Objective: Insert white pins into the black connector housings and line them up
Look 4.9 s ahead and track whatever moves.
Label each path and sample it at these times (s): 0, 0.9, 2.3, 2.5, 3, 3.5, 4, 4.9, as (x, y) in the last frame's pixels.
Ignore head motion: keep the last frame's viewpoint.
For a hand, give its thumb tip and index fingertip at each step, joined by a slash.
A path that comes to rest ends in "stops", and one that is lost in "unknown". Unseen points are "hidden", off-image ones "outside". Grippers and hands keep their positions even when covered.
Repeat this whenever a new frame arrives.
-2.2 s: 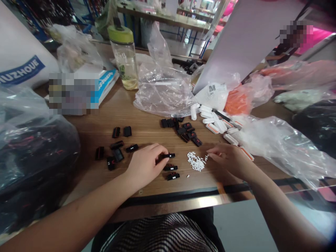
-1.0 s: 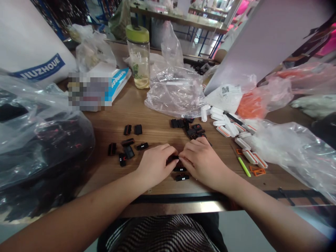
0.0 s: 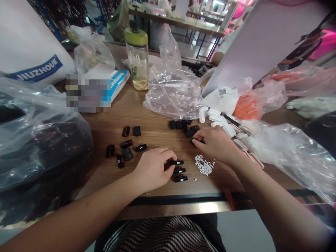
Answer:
black connector housing: (195, 140) (172, 150) (174, 154) (174, 154) (173, 154) (171, 155) (171, 155) (174, 154)
left hand: (172, 166)/(175, 163) (173, 152)/(177, 147) (173, 156)/(174, 154) stops
right hand: (195, 140)/(194, 140) (190, 147)/(187, 135) (222, 158)/(217, 159) (221, 159)/(219, 161) (183, 154)/(183, 156) (180, 152)/(179, 155) (181, 156)/(177, 158) (220, 161)/(215, 161)

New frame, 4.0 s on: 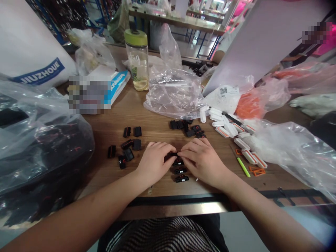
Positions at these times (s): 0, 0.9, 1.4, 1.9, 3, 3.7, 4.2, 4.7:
black connector housing: hidden hidden hidden hidden (193, 135) (179, 138) (173, 146) (172, 148)
left hand: (175, 157)/(175, 155) (175, 157)/(174, 155) (175, 157)/(175, 156) (175, 158)/(174, 156) (171, 161)/(175, 158) (171, 148)/(171, 148) (170, 149)/(171, 143) (171, 150)/(173, 148)
right hand: (182, 156)/(178, 158) (222, 161)/(217, 161) (209, 159)/(209, 163) (180, 154)/(181, 157) (189, 135)/(190, 134) (182, 142)/(179, 134) (178, 148)/(174, 146) (209, 155)/(212, 162)

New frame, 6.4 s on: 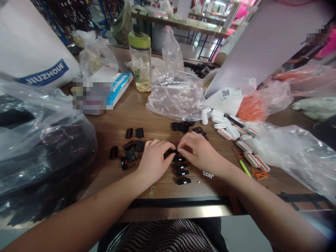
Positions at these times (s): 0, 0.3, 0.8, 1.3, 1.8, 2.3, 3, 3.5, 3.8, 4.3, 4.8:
green-handled needle tool: (245, 169) (245, 169) (245, 169) (245, 169) (245, 169) (245, 169) (244, 165) (243, 163) (243, 162) (246, 169) (227, 148)
right hand: (179, 150)/(181, 151) (180, 149)/(180, 153) (190, 151)/(185, 152) (220, 166)/(222, 173) (185, 151)/(186, 153) (178, 149)/(181, 153) (181, 149)/(178, 152) (207, 146)/(201, 145) (231, 158)/(228, 158) (247, 172)/(247, 175) (227, 150)/(225, 147)

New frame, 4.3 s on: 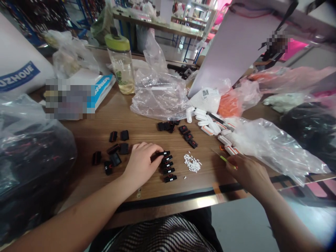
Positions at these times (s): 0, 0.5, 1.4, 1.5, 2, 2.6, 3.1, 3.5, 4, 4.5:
green-handled needle tool: (226, 160) (204, 142) (190, 131) (192, 129) (190, 132) (188, 138) stops
right hand: (228, 163)/(228, 166) (206, 144)/(205, 142) (185, 133)/(184, 138) (185, 133)/(184, 139) (183, 134)/(183, 139) (183, 135)/(182, 144) (184, 137)/(182, 146) (181, 137)/(180, 146) (177, 141)/(177, 147) (181, 138)/(179, 146)

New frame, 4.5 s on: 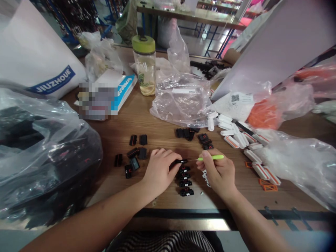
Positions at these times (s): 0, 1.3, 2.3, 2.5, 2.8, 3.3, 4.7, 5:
black connector housing: (180, 161) (180, 161) (179, 161) (170, 154) (164, 152) (153, 149) stops
green-handled needle tool: (211, 157) (209, 160) (212, 160) (223, 157) (223, 156) (216, 161) (212, 164) (213, 164)
left hand: (180, 163)/(181, 162) (180, 164)/(181, 162) (180, 163)/(181, 161) (166, 156)/(168, 155) (176, 165)/(176, 162) (181, 168)/(185, 166) stops
right hand: (204, 153)/(200, 160) (202, 155)/(198, 162) (207, 153)/(201, 160) (217, 151)/(209, 156) (216, 152)/(209, 156) (207, 157)/(202, 163) (205, 159)/(199, 166) (204, 159)/(199, 166)

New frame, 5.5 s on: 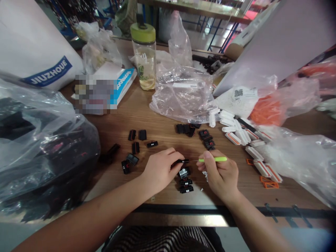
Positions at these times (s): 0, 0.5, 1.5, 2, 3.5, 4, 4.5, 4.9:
black connector housing: (184, 173) (184, 173) (184, 173) (183, 172) (180, 163) stops
black connector housing: (180, 162) (181, 162) (169, 153) (170, 149) stops
green-handled needle tool: (213, 160) (211, 159) (225, 156) (222, 157) (210, 167) (211, 163) (210, 162) (218, 164)
left hand: (181, 163)/(184, 163) (182, 163)/(184, 162) (171, 156)/(173, 153) (187, 175)/(185, 170) (180, 165)/(181, 164) (179, 165)/(181, 164) (180, 165)/(181, 164) (176, 163)/(177, 162)
right hand: (204, 154)/(199, 162) (202, 156)/(197, 162) (218, 149)/(210, 157) (215, 151)/(207, 157) (201, 162)/(197, 168) (203, 158)/(197, 164) (201, 158)/(196, 164) (208, 158)/(201, 164)

